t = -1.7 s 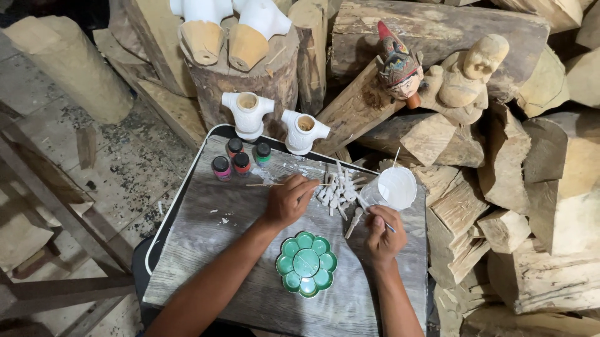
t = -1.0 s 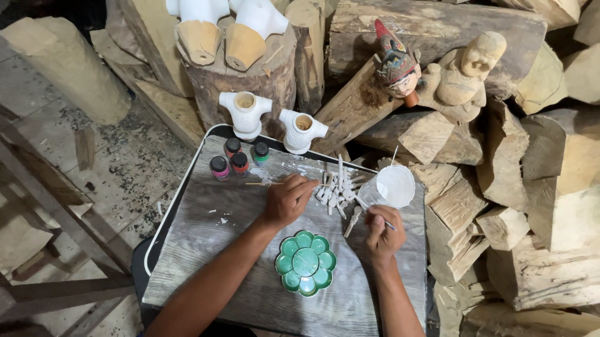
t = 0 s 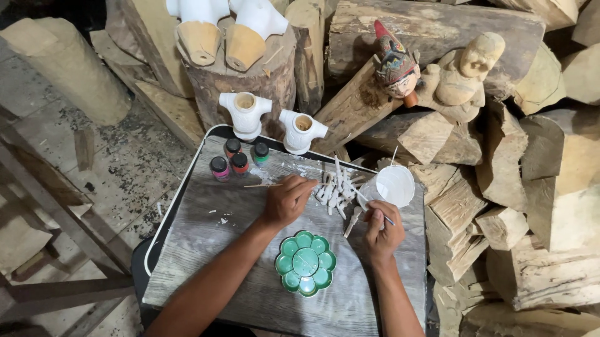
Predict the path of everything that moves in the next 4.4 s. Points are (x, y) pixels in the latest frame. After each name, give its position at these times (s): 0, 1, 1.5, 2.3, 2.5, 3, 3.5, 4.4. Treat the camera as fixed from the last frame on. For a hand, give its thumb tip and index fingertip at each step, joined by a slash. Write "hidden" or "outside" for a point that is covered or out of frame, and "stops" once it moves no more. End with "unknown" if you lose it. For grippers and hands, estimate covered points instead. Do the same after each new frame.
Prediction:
thin paintbrush: (372, 206) (369, 211) (364, 212) (367, 211) (371, 214) (373, 216) (371, 214) (367, 218)
thin wooden stick with a white carved puppet piece: (320, 183) (315, 179) (313, 176) (311, 174) stops
left hand: (312, 185)/(319, 182) (307, 180)/(313, 179) (307, 179)/(312, 177) (307, 177)/(310, 175) (307, 176)/(310, 175) (305, 175)/(309, 173) (305, 174)/(308, 173) (304, 176)/(303, 178)
right hand: (381, 211)/(371, 205) (369, 211)/(361, 204) (364, 212)/(356, 205) (372, 212)/(363, 206) (377, 216)/(367, 211) (390, 221)/(375, 216) (383, 219)/(369, 214) (370, 222)/(363, 216)

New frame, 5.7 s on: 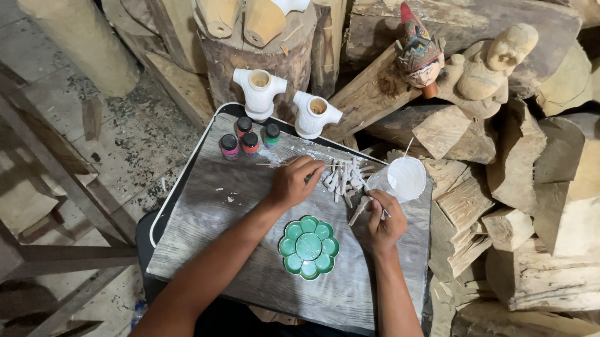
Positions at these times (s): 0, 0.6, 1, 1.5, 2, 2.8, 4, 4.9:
thin paintbrush: (375, 199) (371, 199) (370, 197) (363, 200) (367, 202) (429, 209) (424, 201) (383, 200)
right hand: (377, 200)/(370, 192) (377, 199)/(367, 196) (375, 196)/(365, 197) (366, 199)/(357, 203) (373, 200)/(362, 205) (438, 226)/(427, 218) (438, 209)/(426, 204) (393, 209)/(384, 199)

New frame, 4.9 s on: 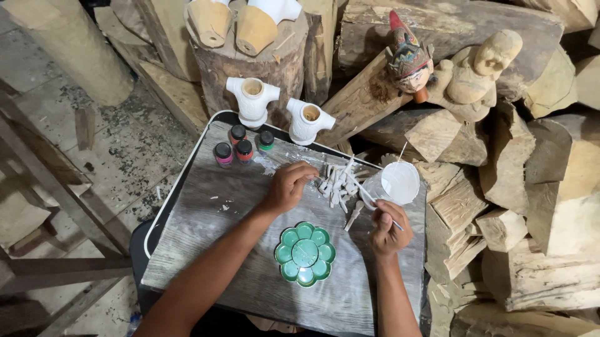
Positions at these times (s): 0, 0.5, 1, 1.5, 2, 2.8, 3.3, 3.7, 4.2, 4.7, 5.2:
thin paintbrush: (378, 204) (382, 206) (380, 201) (377, 191) (377, 191) (380, 192) (380, 204) (378, 203) (381, 203) (379, 190) (380, 191)
right hand: (389, 214)/(379, 203) (396, 214)/(382, 206) (394, 209)/(382, 202) (390, 201)/(380, 194) (389, 201)/(379, 194) (393, 203)/(381, 195) (393, 211)/(381, 205) (390, 208)/(378, 203) (394, 209)/(381, 204) (394, 202)/(383, 195) (394, 201)/(383, 195)

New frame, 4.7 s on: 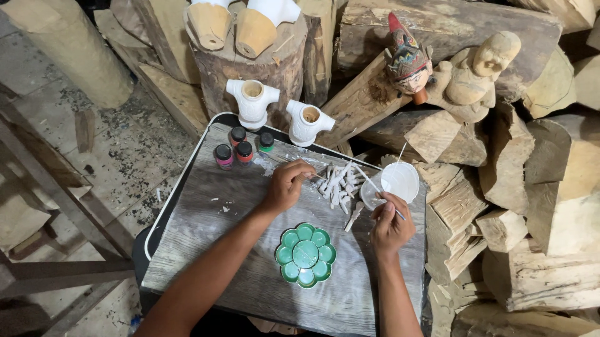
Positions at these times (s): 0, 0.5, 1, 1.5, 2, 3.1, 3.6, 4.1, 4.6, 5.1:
thin wooden stick with a white carved puppet piece: (317, 175) (317, 175) (317, 175) (318, 176) (319, 174) (324, 180) stops
left hand: (309, 167)/(316, 175) (308, 168)/(316, 175) (308, 167)/(317, 175) (309, 167)/(317, 176) (312, 168)/(319, 173) (322, 178)/(324, 178) (322, 179)/(324, 181) (323, 185)/(326, 185) stops

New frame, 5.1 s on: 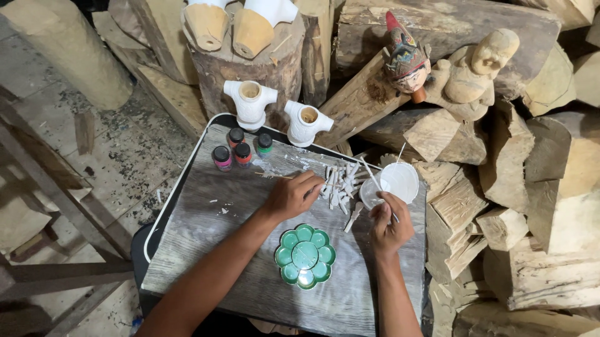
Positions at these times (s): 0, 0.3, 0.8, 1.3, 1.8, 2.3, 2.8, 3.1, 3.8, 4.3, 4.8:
thin paintbrush: (380, 189) (377, 191) (376, 197) (378, 193) (377, 195) (376, 198) (372, 206) (374, 200) (376, 196) (378, 203) (375, 202)

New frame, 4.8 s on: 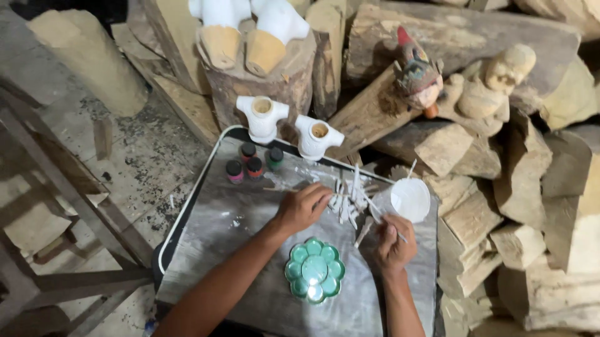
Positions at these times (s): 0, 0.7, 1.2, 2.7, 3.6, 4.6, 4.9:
thin paintbrush: (384, 219) (382, 222) (387, 222) (383, 231) stops
right hand: (393, 226)/(385, 216) (390, 229)/(381, 219) (398, 230)/(386, 221) (387, 234)/(378, 224) (394, 238)/(382, 229) (389, 232)/(378, 223) (393, 230)/(381, 222)

